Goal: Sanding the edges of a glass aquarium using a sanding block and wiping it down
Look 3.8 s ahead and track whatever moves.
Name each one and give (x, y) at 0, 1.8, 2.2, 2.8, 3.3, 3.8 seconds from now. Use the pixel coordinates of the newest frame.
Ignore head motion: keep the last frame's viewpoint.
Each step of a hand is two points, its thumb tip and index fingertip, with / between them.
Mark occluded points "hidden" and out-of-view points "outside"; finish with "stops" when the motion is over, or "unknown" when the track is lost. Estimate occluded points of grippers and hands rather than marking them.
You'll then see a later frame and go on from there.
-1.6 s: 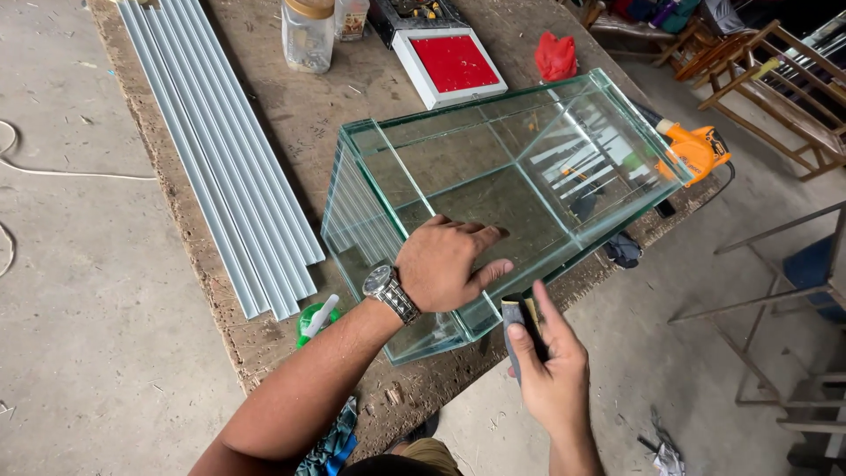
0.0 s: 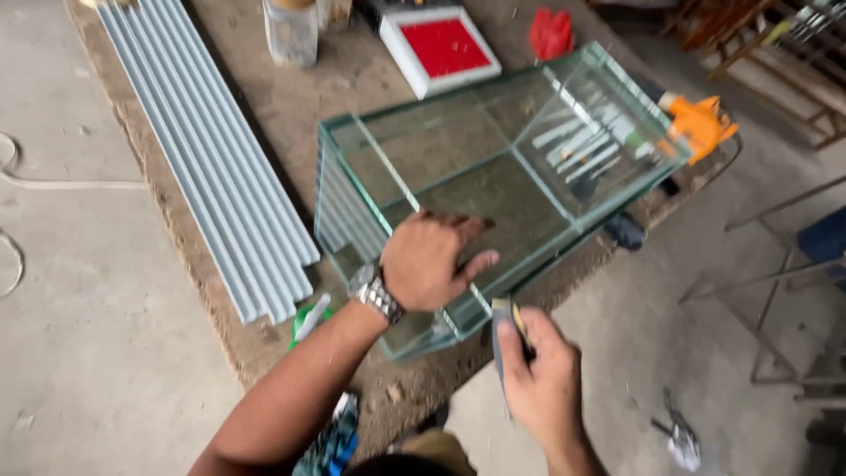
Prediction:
folded dark gray sandpaper: (508, 337) (540, 322) (636, 244) (565, 258) (567, 250) (625, 207)
left hand: (497, 258)/(488, 226) (420, 289)/(365, 235) (464, 307)/(452, 252) (475, 297)/(443, 276) (478, 297)/(457, 259) (512, 299)/(503, 244)
right hand: (505, 324)/(505, 320) (547, 314)/(538, 294) (638, 242)/(635, 226) (559, 292)/(573, 220) (580, 279)/(565, 212) (629, 237)/(627, 180)

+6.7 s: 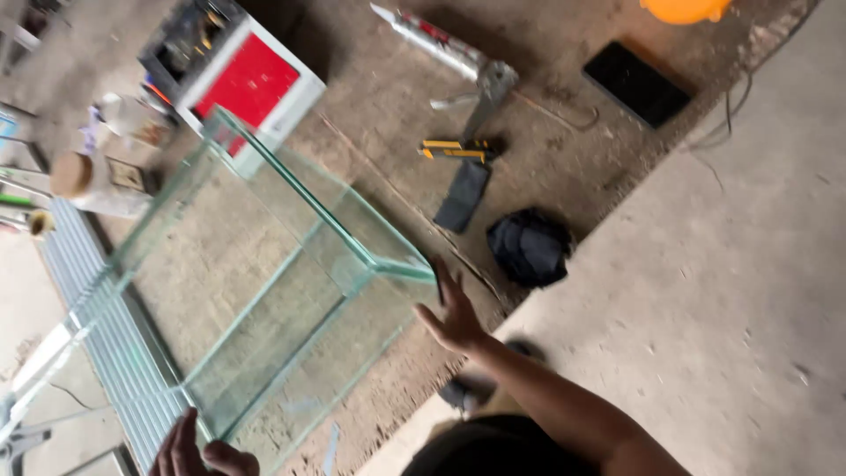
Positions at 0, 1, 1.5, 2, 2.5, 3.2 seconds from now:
folded dark gray sandpaper: (438, 280) (398, 304) (456, 279) (329, 145) (320, 159) (265, 117)
left hand: (202, 444)/(190, 410) (240, 432)/(198, 395) (261, 422)/(202, 373) (312, 334)/(253, 292) (300, 310)/(264, 278) (287, 307)/(260, 281)
right hand: (416, 306)/(437, 258) (384, 339)/(397, 266) (451, 284)/(444, 269) (338, 140)/(323, 133) (326, 155)/(349, 176) (279, 96)/(241, 122)

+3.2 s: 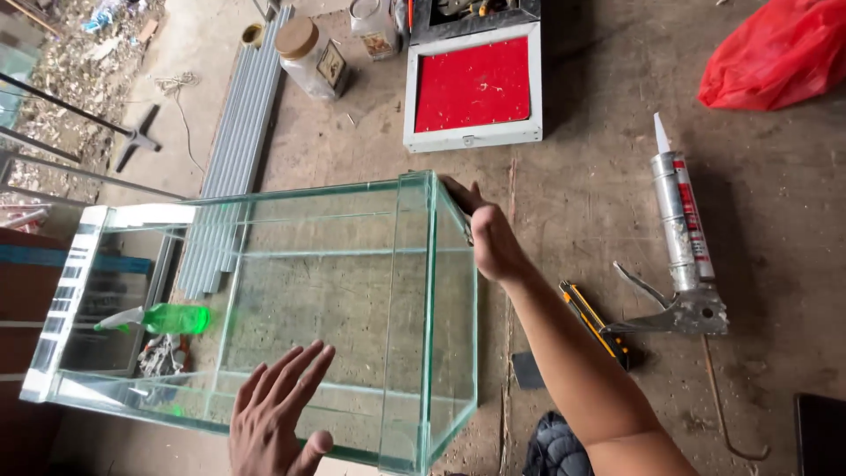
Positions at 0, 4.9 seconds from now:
folded dark gray sandpaper: (459, 201) (133, 183)
right hand: (486, 207)/(437, 177) (95, 183)/(164, 182)

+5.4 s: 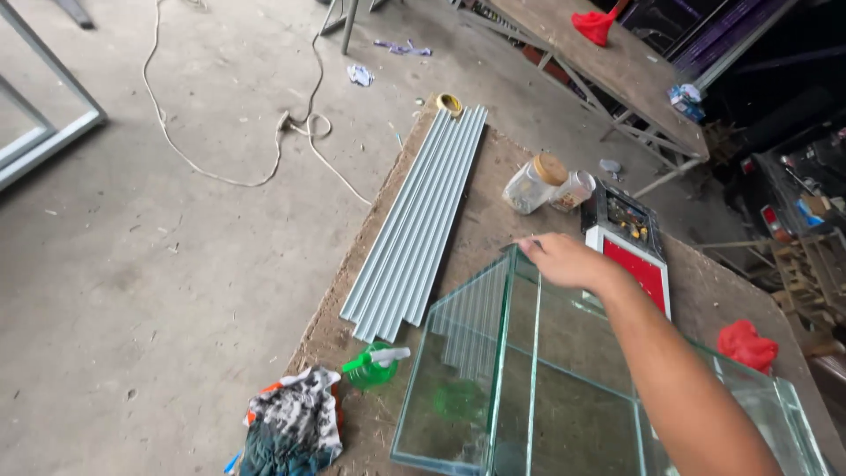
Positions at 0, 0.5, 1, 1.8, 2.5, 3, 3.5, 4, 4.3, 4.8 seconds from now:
folded dark gray sandpaper: (518, 245) (538, 279) (469, 410) outside (532, 361) (533, 325) (525, 291) (500, 446) (524, 225) (513, 415)
right hand: (518, 239)/(512, 247) (560, 285)/(522, 272) (553, 438)/(508, 369) outside/(655, 463) (654, 472)/(646, 443) outside/(652, 455) outside/(647, 455) (618, 468)/(598, 426) (649, 452)/(623, 417) outside/(638, 448)

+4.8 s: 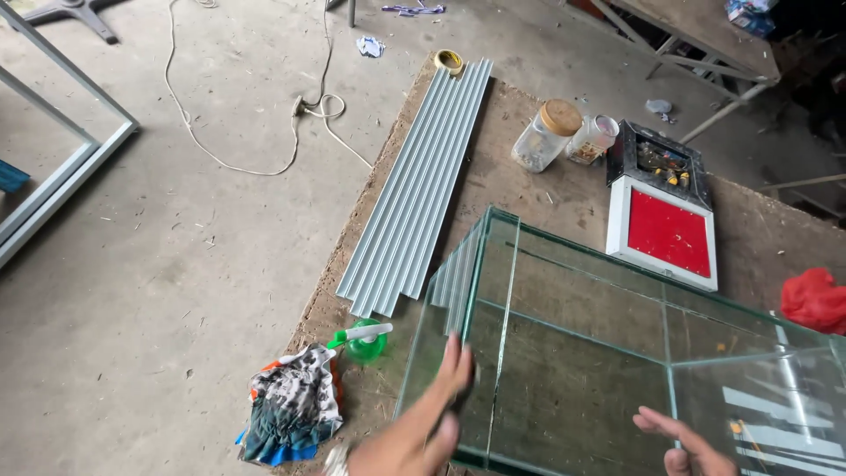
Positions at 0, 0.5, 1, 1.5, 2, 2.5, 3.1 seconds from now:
folded dark gray sandpaper: (463, 383) (463, 362) (434, 451) (478, 441) outside outside (519, 460)
left hand: (459, 409)/(468, 340) (471, 376)/(457, 304) (467, 469)/(444, 390) (505, 457)/(483, 401) outside outside outside/(447, 459)
right hand: (671, 447)/(643, 413) (680, 442)/(637, 409) (734, 444)/(652, 417) (722, 438)/(645, 415) outside/(729, 448) outside outside/(548, 451)

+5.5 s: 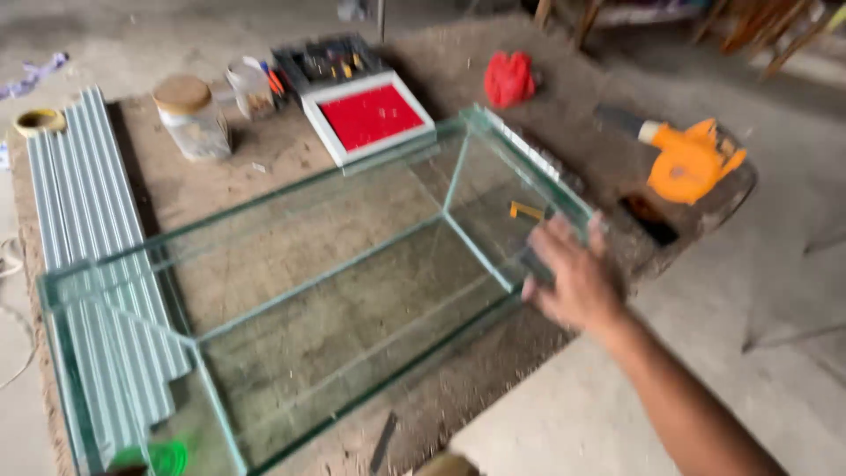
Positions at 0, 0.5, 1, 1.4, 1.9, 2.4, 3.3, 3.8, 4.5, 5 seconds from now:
folded dark gray sandpaper: (538, 260) (523, 262) (472, 284) (325, 396) (269, 464) outside outside (180, 386) (95, 397) (71, 388)
right hand: (523, 261)/(536, 216) (502, 360)/(517, 282) (469, 380)/(472, 304) (325, 465)/(363, 387) outside/(285, 471) outside outside/(197, 472) (160, 388)/(213, 359) (17, 329)/(118, 370) outside/(89, 341)

